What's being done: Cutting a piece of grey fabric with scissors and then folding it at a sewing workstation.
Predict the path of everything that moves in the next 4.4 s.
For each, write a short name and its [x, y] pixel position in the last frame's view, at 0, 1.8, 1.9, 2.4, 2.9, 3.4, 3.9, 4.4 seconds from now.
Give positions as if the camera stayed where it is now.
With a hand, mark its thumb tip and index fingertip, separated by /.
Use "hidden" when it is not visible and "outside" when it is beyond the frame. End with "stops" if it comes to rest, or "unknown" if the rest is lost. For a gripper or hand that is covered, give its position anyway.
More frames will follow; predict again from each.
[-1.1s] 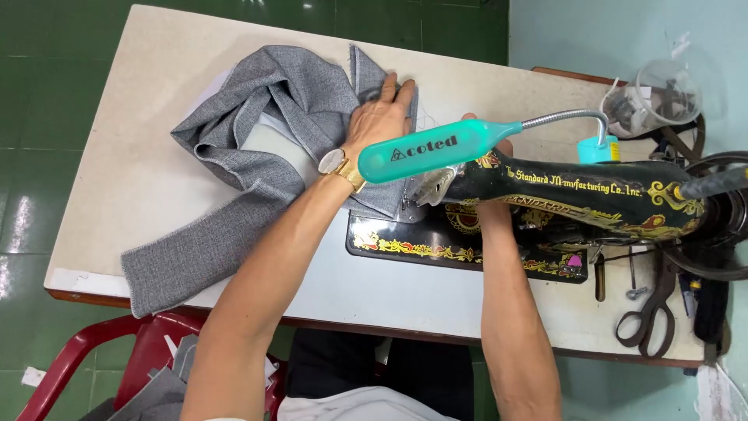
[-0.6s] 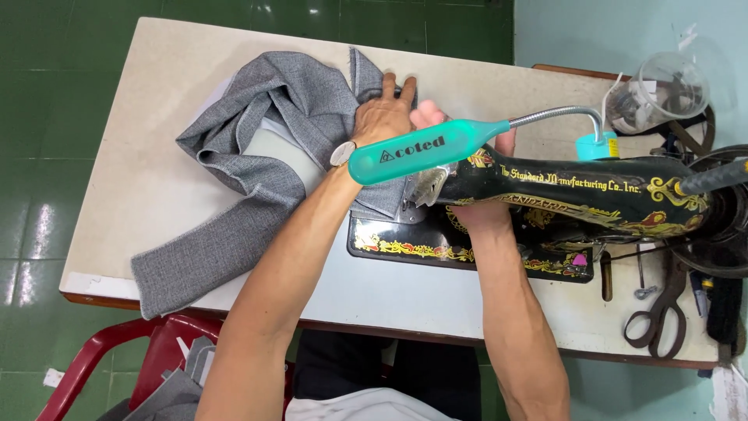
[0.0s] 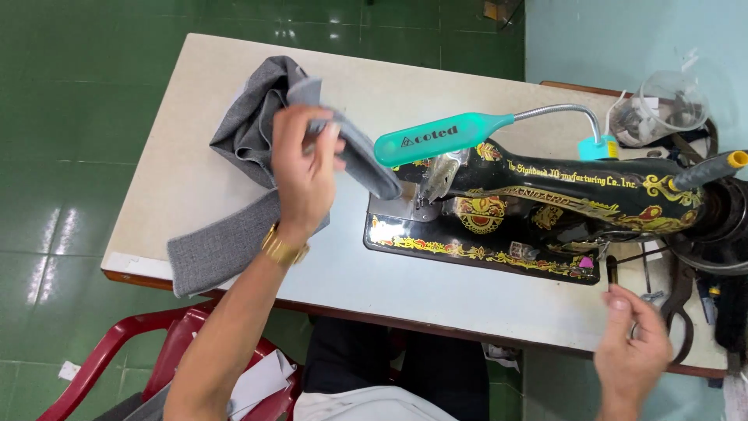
grey fabric garment piece: [259, 164] [274, 199] [270, 203] [263, 202] [281, 213] stops
large dark tailor scissors: [678, 298] [577, 395] [520, 364] [425, 323] [440, 328] [425, 362] [422, 360] [413, 358]
left hand: [329, 127]/[333, 117] [278, 250]/[273, 245] [276, 251]/[272, 246] [278, 255]/[271, 251] [334, 267]/[335, 266] [309, 259]/[318, 264] [313, 259]/[318, 255] [322, 255]/[320, 237]
right hand: [622, 300]/[614, 288] outside/[550, 410] outside/[505, 385] [462, 349]/[424, 336] [480, 370]/[438, 340] [469, 400]/[425, 375] [465, 397]/[422, 373] [458, 399]/[415, 373]

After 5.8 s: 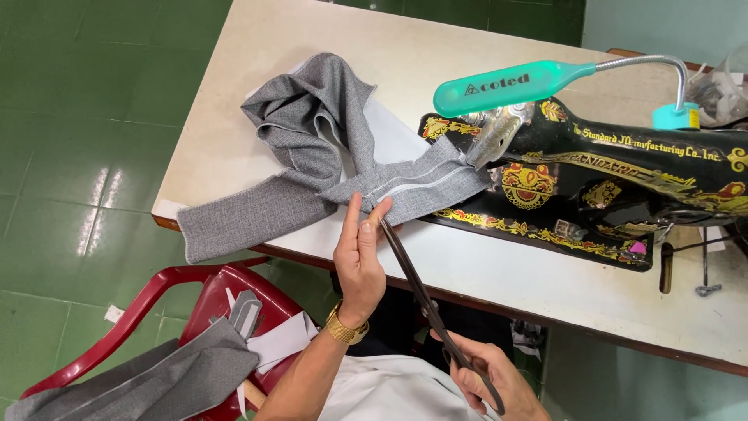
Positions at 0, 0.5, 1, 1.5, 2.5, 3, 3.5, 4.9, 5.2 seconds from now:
grey fabric garment piece: [330, 170] [340, 169] [339, 165] [310, 181] [697, 395] [525, 305] [516, 302] [525, 311] [518, 305]
large dark tailor scissors: [435, 316] [506, 367] outside [742, 299] outside outside stops
left hand: [366, 225]/[355, 193] [367, 235]/[361, 212] [415, 245]/[399, 195] [375, 250]/[378, 225] [611, 398]/[640, 363] [508, 284]/[515, 250] [499, 287]/[488, 225] [531, 300]/[538, 285] [512, 276]/[518, 273]
right hand: [454, 370]/[431, 329] outside/[509, 389] [733, 370]/[733, 366] [707, 324]/[742, 300] [671, 385]/[669, 355] [632, 308]/[555, 280] [551, 308]/[540, 282] [544, 305]/[542, 271] [542, 303]/[531, 282]

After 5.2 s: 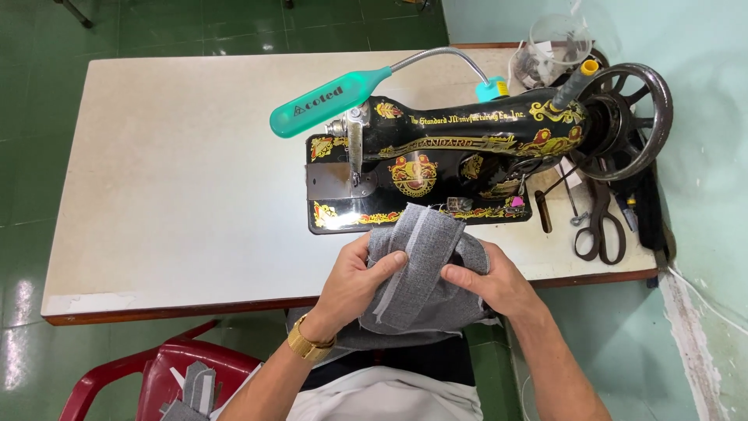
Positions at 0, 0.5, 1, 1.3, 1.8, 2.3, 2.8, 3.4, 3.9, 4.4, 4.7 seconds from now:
grey fabric garment piece: [423, 278] [421, 282] [428, 284] [422, 279] [429, 285] [433, 286] [434, 282] [437, 275] [442, 270] [448, 266] [452, 272]
left hand: [405, 254]/[411, 250] [418, 254]/[425, 257] [428, 252]/[431, 263] [407, 242]/[417, 249] [418, 244]/[424, 246] [430, 255]/[429, 254] [434, 271]/[437, 256] [443, 267]/[445, 260] [428, 255]/[430, 248] [420, 259]/[402, 212] [410, 269]/[429, 248]
right hand: [445, 270]/[433, 255] [443, 267]/[434, 257] [447, 272]/[440, 233] [431, 279]/[433, 253] [437, 283]/[431, 255] [439, 284]/[434, 255] [442, 276]/[440, 255] [443, 264]/[442, 256] [447, 268]/[448, 246] stops

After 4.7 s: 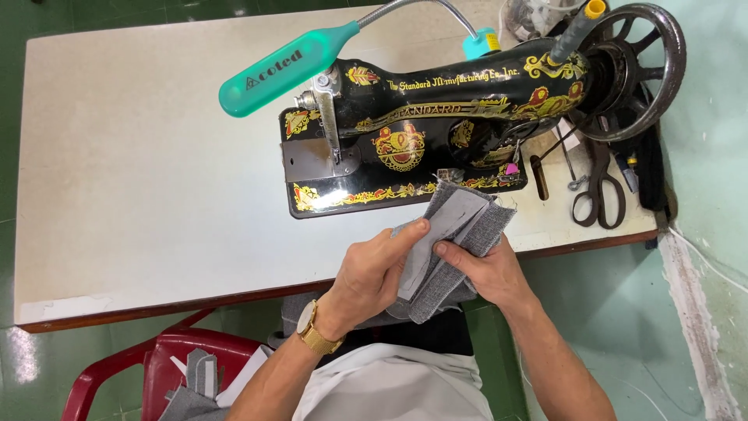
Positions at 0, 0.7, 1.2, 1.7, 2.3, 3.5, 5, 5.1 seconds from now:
grey fabric garment piece: [444, 251] [442, 248] [435, 253] [439, 251] [442, 247] [429, 255] [515, 276] [523, 277]
left hand: [399, 251]/[419, 229] [433, 260]/[421, 250] [412, 258]/[429, 246] [418, 258]/[434, 241] [417, 258]/[432, 242] [424, 258]/[437, 244] [533, 321]/[529, 311] [535, 318]/[530, 312]
right hand: [437, 252]/[438, 222] [440, 258]/[439, 228] [445, 262]/[435, 242] [446, 258]/[434, 238] [449, 243]/[434, 231] [434, 259]/[440, 243] [507, 305]/[496, 304] [509, 306]/[501, 306]

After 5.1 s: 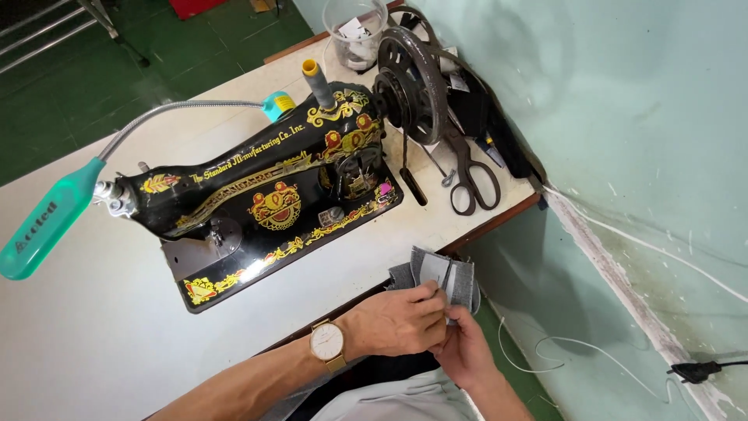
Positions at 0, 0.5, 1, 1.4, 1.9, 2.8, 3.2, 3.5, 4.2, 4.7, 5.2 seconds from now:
grey fabric garment piece: [435, 281] [421, 313] [445, 312] [506, 301] [363, 244] [379, 244] [376, 248] [372, 251] [368, 255] [368, 258] [375, 267]
large dark tailor scissors: [466, 170] [466, 170] [467, 171] [438, 295] [262, 355] [231, 348] [230, 350] [227, 352] [219, 350] [208, 356] [198, 355]
left hand: [441, 323]/[438, 317] [493, 152]/[462, 122] [477, 148]/[442, 122] [455, 303]/[457, 276] [262, 350]/[275, 376] [284, 310]/[289, 297] [289, 304]/[288, 298] [300, 306]/[293, 286] [307, 299]/[297, 286] [310, 303]/[293, 317] [307, 310]/[289, 319]
right hand: [443, 308]/[436, 312] [428, 333]/[427, 343] [455, 331]/[455, 341] [497, 321]/[489, 309] [350, 257]/[339, 253] [363, 260]/[347, 256] [359, 264]/[346, 258] [356, 268]/[342, 270] [350, 273]/[335, 275] [351, 283]/[348, 262] [352, 293]/[342, 288]

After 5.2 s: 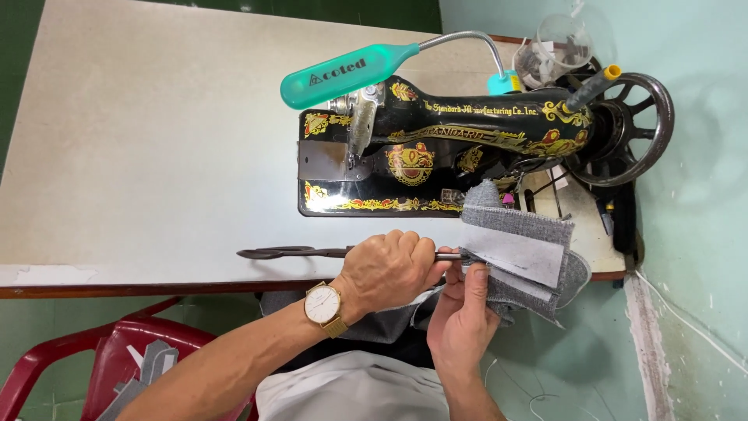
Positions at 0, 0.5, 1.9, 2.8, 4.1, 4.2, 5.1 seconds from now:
grey fabric garment piece: [508, 260] [498, 234] [466, 295] [426, 269] [424, 275] [422, 275] [418, 272]
large dark tailor scissors: [345, 253] [299, 233] [280, 207] stops
left hand: [446, 265]/[414, 264] [399, 240]/[381, 235] [461, 285]/[461, 291] [414, 243]/[404, 258] [436, 266]/[443, 267] [435, 266]/[443, 266] [334, 242]/[350, 213]
right hand: [478, 271]/[458, 262] [499, 247]/[476, 246] [604, 324]/[533, 298] [451, 275]/[450, 238] [451, 278]/[447, 267] [449, 274]/[448, 264] [458, 262]/[454, 251]

